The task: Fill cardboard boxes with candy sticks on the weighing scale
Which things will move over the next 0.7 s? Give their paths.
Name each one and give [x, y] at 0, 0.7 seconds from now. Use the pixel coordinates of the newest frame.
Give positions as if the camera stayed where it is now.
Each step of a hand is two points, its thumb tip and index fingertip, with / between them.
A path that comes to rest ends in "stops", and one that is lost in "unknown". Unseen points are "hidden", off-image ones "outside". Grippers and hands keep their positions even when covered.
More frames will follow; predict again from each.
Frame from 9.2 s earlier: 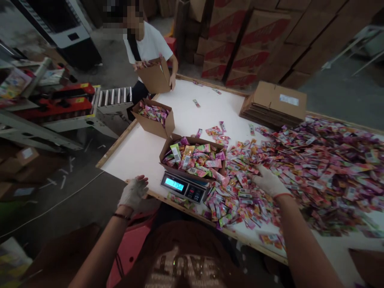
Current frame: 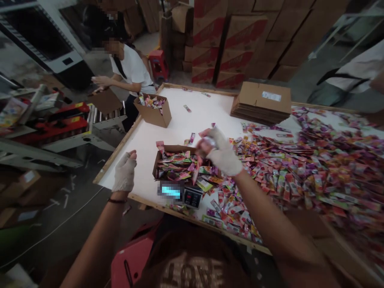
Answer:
small bunch of wrapped candy sticks: [203, 149] [244, 154]
right hand: [198, 146]/[198, 139] [239, 150]/[230, 144]

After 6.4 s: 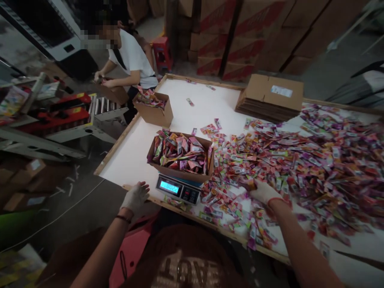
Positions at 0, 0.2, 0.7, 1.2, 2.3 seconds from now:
handful of wrapped candy sticks: [249, 186] [237, 165] [200, 152] hidden hidden
left hand: [140, 183]/[144, 183] [136, 170]/[138, 170] [135, 177]/[138, 176] [141, 179]/[144, 179] [137, 175]/[140, 174]
right hand: [252, 191]/[250, 186] [232, 171]/[229, 159] [202, 152]/[195, 150] [251, 178]/[245, 168] [258, 188]/[261, 188]

